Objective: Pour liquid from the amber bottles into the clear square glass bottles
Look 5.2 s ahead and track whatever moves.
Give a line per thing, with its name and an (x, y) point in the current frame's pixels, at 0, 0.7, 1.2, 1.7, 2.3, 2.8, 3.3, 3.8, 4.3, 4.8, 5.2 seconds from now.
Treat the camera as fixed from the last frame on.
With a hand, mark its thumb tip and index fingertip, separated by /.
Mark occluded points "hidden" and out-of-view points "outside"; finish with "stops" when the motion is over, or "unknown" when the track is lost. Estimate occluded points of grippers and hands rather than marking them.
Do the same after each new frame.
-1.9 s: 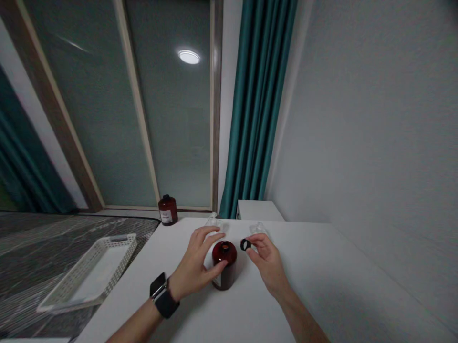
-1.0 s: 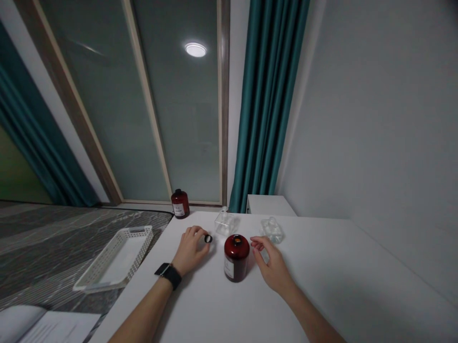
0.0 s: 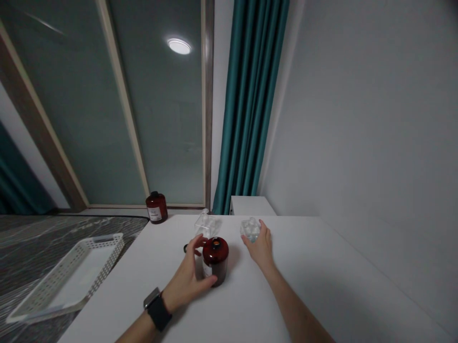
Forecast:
amber bottle with white label: (215, 261) (210, 246) (205, 242) stops
clear square glass bottle: (250, 231) (244, 241) (222, 272) (212, 287) stops
white pump dispenser top: (252, 222) (246, 229) (224, 260) (213, 273) (213, 275) (211, 272) stops
left hand: (211, 272)/(202, 236) (212, 253)/(205, 227) (195, 258)/(200, 257) (214, 283)/(222, 268) (218, 284)/(222, 270) (220, 282)/(219, 271) (206, 275)/(207, 244) (207, 284)/(215, 257) (205, 282)/(216, 258) (206, 285)/(215, 249) (206, 285)/(213, 246)
right hand: (245, 234)/(258, 221) (245, 248)/(249, 223) (231, 286)/(223, 249) (225, 304)/(214, 264) (222, 316)/(217, 275) (219, 318)/(218, 274) (219, 317)/(217, 277) (222, 317)/(218, 278) (222, 316)/(218, 276) (224, 315)/(216, 263) (225, 300)/(219, 267)

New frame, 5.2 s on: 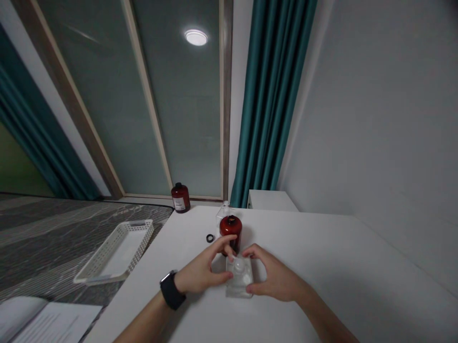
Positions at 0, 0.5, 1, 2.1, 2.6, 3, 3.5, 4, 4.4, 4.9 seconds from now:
white pump dispenser top: (238, 264) (238, 263) (238, 263) (239, 261) (246, 257) (259, 249) (257, 247) stops
left hand: (231, 276)/(236, 238) (228, 267)/(238, 246) (233, 267)/(239, 245) (231, 256)/(233, 235) (232, 255)/(230, 259) (232, 256)/(232, 259) stops
right hand: (250, 293)/(242, 260) (244, 277)/(242, 264) (244, 274)/(242, 242) (238, 271)/(234, 256) (248, 263)/(242, 251) (259, 250)/(256, 240) (258, 243)/(257, 236) stops

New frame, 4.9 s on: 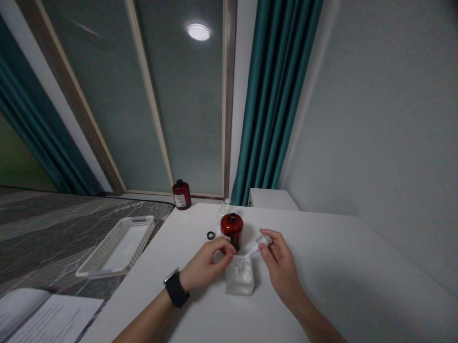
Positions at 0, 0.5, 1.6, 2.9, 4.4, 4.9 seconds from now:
white pump dispenser top: (260, 242) (261, 244) (237, 241) (202, 225) stops
left hand: (233, 255)/(235, 258) (232, 253)/(236, 257) (218, 240)/(215, 241) (190, 236)/(191, 235) (209, 233)/(210, 219) (229, 232)/(225, 211)
right hand: (259, 244)/(258, 235) (265, 239)/(263, 231) (258, 249)/(261, 235) (258, 247)/(255, 243) (245, 299)/(238, 247) (245, 297)/(235, 257)

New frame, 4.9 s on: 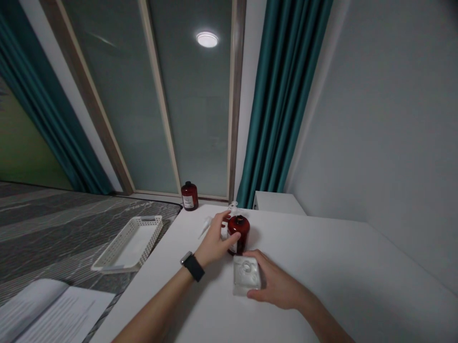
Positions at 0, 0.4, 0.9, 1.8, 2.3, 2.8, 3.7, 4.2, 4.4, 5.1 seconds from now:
amber bottle with white label: (238, 234) (240, 234) (227, 245) (232, 249) (234, 253) (231, 249) (230, 252) (231, 252) stops
clear square glass bottle: (246, 276) (248, 275) (254, 270) (260, 252) (262, 253) (259, 255) (259, 256) (260, 256) (260, 256) (263, 253)
left hand: (236, 233)/(232, 212) (247, 231)/(242, 215) (232, 243)/(227, 220) (241, 259)/(234, 227) (245, 262)/(235, 231) (240, 269)/(236, 231) (234, 278)/(236, 235) (234, 274)/(236, 237) (236, 272)/(236, 238) (239, 265)/(235, 232)
right hand: (252, 298)/(242, 258) (252, 298)/(242, 257) (262, 290)/(250, 256) (252, 265)/(262, 241) (255, 261)/(264, 230) (253, 264)/(269, 227) (252, 269)/(260, 231) (252, 270)/(264, 244) (252, 268)/(264, 244) (253, 262)/(264, 237)

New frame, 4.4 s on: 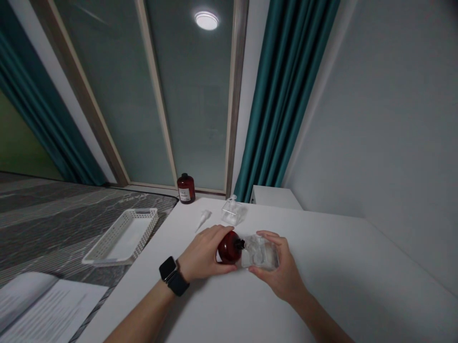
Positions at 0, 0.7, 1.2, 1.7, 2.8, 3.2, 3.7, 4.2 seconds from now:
clear square glass bottle: (260, 252) (263, 249) (264, 247) (267, 246) stops
left hand: (233, 268)/(234, 233) (237, 261)/(233, 227) (240, 261)/(234, 228) (243, 262)/(236, 229) stops
right hand: (250, 264)/(263, 239) (252, 259)/(264, 233) (254, 257)/(263, 231) (257, 258)/(263, 229) (259, 256)/(262, 227) stops

